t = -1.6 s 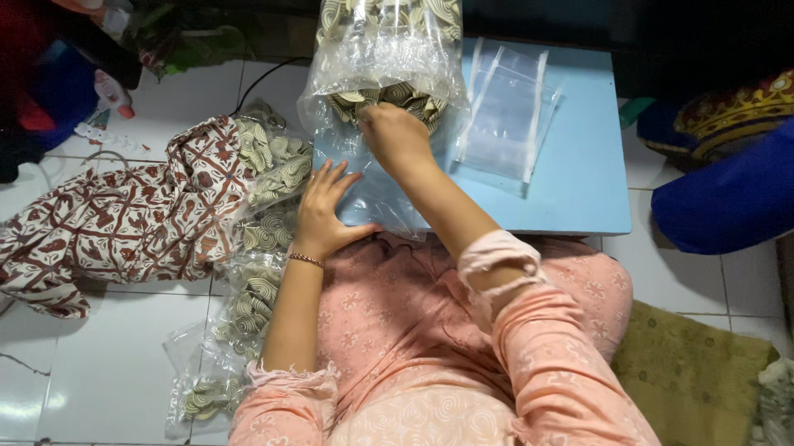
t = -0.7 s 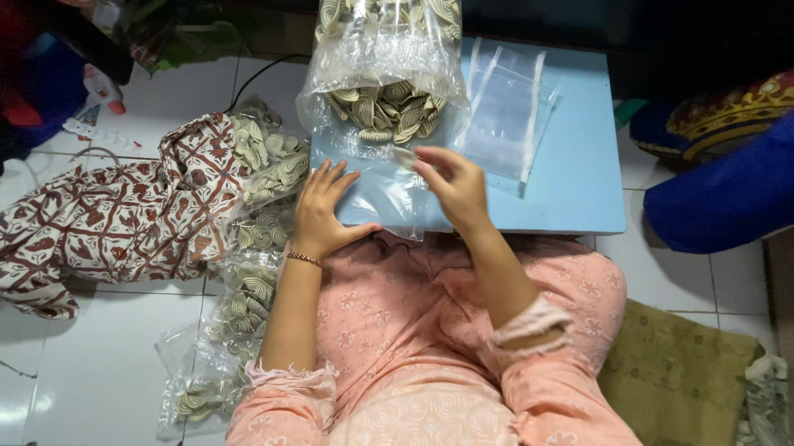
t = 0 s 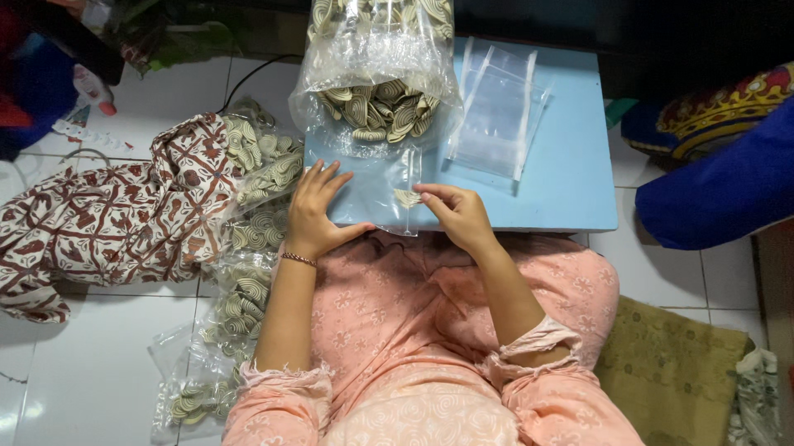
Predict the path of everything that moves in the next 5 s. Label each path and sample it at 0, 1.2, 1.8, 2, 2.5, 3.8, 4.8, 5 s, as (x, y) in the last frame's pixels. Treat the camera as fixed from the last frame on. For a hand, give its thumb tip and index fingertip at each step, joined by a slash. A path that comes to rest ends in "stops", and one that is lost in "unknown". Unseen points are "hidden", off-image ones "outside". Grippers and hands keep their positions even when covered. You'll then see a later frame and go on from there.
small spiral-striped cracker: (407, 197) hidden (338, 187) (335, 185) (358, 217) (363, 216) (367, 222) (367, 223)
left hand: (376, 229)/(352, 174) (385, 238)/(367, 184) (402, 244)/(390, 190) (401, 247)/(386, 183) (380, 235)/(369, 160) (380, 244)/(373, 155) (390, 235)/(372, 166) (396, 240)/(380, 166)
right hand: (423, 195)/(416, 187) (432, 208)/(416, 191) (413, 206)/(403, 193) (416, 192)/(398, 196) (428, 184)/(413, 191) (441, 182)/(415, 162) (447, 169)/(405, 170) (446, 169)/(407, 164)

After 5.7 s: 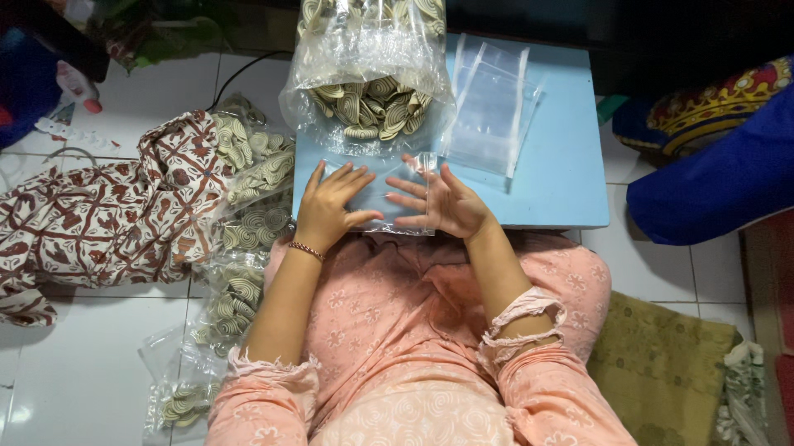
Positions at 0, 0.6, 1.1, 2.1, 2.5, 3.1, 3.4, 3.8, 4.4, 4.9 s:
spiral-striped cracker: (361, 131) (361, 131) (358, 131) (458, 178) (446, 183) (407, 211) (409, 211) (384, 198) (347, 194) hidden
left hand: (383, 217)/(375, 176) (381, 212)/(374, 176) (382, 212)/(373, 178) (383, 211)/(374, 177) (383, 211)/(374, 177) (382, 211)/(371, 175) (382, 211)/(370, 173) (386, 218)/(373, 176) (359, 211)/(338, 153) (378, 197)/(358, 152)
right hand: (445, 163)/(405, 156) (440, 177)/(426, 174) (369, 152)/(360, 144) (468, 178)/(468, 167) (455, 179)/(457, 169) (426, 203)/(415, 193) (415, 215)/(417, 209) (406, 220)/(401, 195) (418, 208)/(435, 220) (407, 216)/(396, 201)

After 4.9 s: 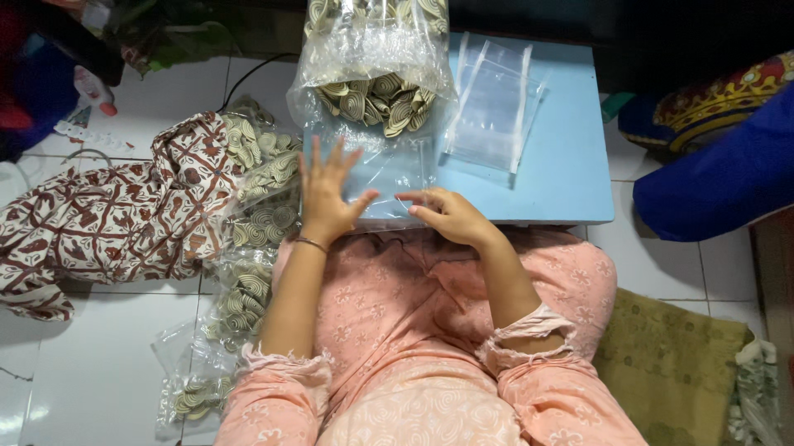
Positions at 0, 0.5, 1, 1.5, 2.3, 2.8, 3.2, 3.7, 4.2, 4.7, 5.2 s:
small clear zip bag: (377, 181) (375, 183) (375, 188) (376, 186) (379, 184) (379, 186) (378, 192) (397, 195) (452, 214) (426, 193) (434, 188)
small spiral-striped cracker: hidden hidden hidden hidden hidden (341, 222) (335, 223) (351, 226) (416, 251) (398, 249) (414, 255)
spiral-striped cracker: hidden hidden hidden hidden hidden (337, 196) (333, 197) (348, 200) (407, 225) (380, 222) (395, 238)
cupped spiral-striped cracker: hidden hidden hidden (437, 129) (426, 181) (405, 169) (400, 173) (366, 209) (423, 232) (406, 219) (419, 227)
left hand: (382, 191)/(363, 147) (387, 196)/(373, 152) (384, 195)/(373, 153) (387, 196)/(373, 152) (385, 195)/(372, 152) (327, 178)/(337, 134) (328, 179)/(331, 134) (316, 163)/(300, 130) (385, 227)/(365, 193) (381, 218)/(381, 206) (378, 222)/(388, 217)
right hand: (410, 209)/(400, 195) (423, 154)/(428, 142) (340, 109)/(337, 90) (454, 144)/(453, 128) (443, 182)/(439, 174) (419, 184)/(421, 175) (409, 184)/(410, 174) (433, 189)/(430, 166) (477, 196)/(469, 172) (513, 187)/(476, 184) (425, 244)/(420, 214)

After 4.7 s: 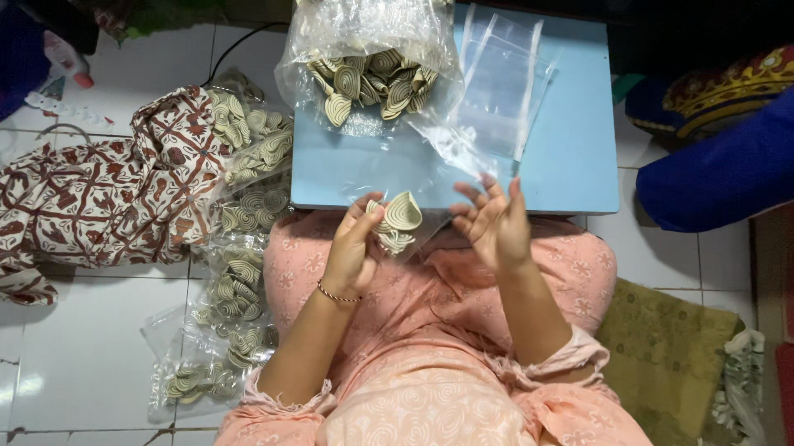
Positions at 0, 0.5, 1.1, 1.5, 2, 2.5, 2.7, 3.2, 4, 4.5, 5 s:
small clear zip bag: (426, 183) (434, 179) (438, 181) (432, 185) (413, 167) (379, 202) (375, 197) (375, 184) (375, 169) (357, 190) (373, 179)
small spiral-striped cracker: (395, 242) (411, 249) (433, 252) (436, 252) (436, 234) (460, 241) (460, 239) (462, 234) (451, 225) (384, 185) (328, 153)
spiral-striped cracker: (376, 213) (391, 231) (414, 243) (411, 244) (403, 233) (424, 257) (427, 250) (432, 245) (422, 235) (367, 198) (324, 168)
cupped spiral-striped cracker: (403, 211) (418, 220) (417, 206) (403, 208) (381, 199) (380, 248) (389, 252) (398, 258) (397, 247) (354, 210) (319, 181)
left hand: (378, 209)/(377, 196) (374, 213)/(384, 208) (404, 232)/(401, 220) (416, 239)/(403, 218) (407, 231)/(389, 210) (386, 234)/(383, 214) (386, 235)/(376, 210) (402, 237)/(381, 189) (397, 234)/(373, 183) (353, 207)/(337, 186) (360, 200)/(370, 189)
right hand: (518, 179)/(479, 175) (423, 239)/(419, 208) (425, 224)/(430, 222) (423, 226)/(421, 206) (407, 245)/(412, 214) (436, 264)/(427, 243) (436, 261)/(431, 241) (440, 252)/(431, 230) (429, 244)/(425, 220) (433, 211)/(439, 176) (444, 190)/(442, 173)

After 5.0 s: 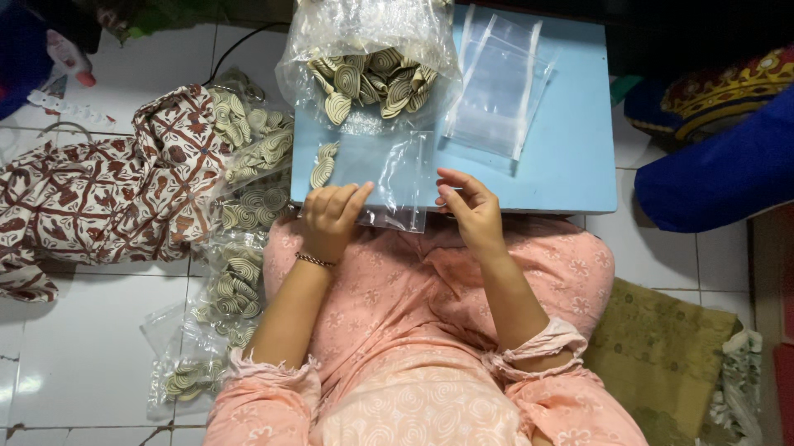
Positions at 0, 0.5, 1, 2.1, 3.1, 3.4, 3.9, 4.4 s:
spiral-striped cracker: (337, 108) (337, 108) (337, 108) (334, 109) (438, 205) (436, 202) (435, 190) (412, 182)
left hand: (359, 198)/(369, 187) (383, 206)/(376, 186) (405, 231)/(381, 173) (378, 202)/(339, 156) (374, 192)/(349, 163) stops
right hand: (443, 189)/(441, 171) (425, 189)/(427, 184) (425, 186)/(426, 185) (338, 134)/(336, 113) (448, 203)/(434, 183) (449, 200)/(428, 184) (449, 183)/(427, 175) (420, 177)/(425, 166)

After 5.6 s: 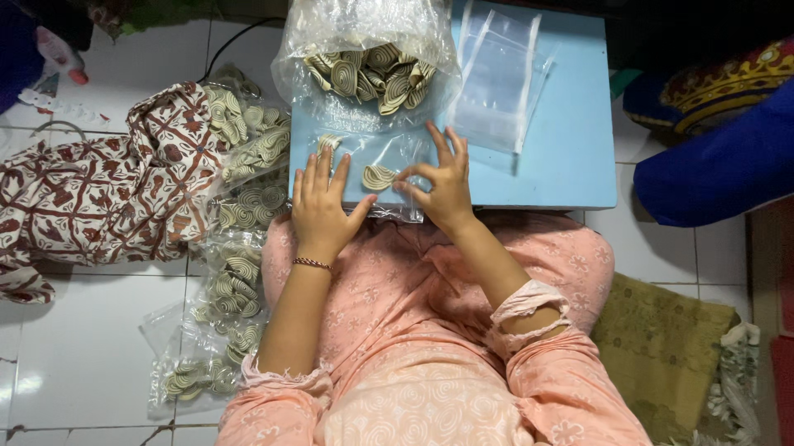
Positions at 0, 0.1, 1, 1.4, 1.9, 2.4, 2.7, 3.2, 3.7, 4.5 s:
spiral-striped cracker: (378, 177) (373, 179) (378, 185) (371, 159) (367, 154) (363, 150) (362, 150) (353, 151) (348, 149) (342, 146)
left hand: (378, 197)/(348, 157) (377, 197)/(348, 156) (361, 194)/(350, 159) (371, 200)/(351, 161) stops
right hand: (392, 182)/(403, 178) (390, 185)/(395, 177) (401, 204)/(382, 198) (391, 193)/(376, 166) (389, 193)/(376, 172) (388, 185)/(378, 158) (385, 185)/(376, 159) (399, 186)/(371, 162) (393, 185)/(364, 165) (392, 182)/(360, 158)

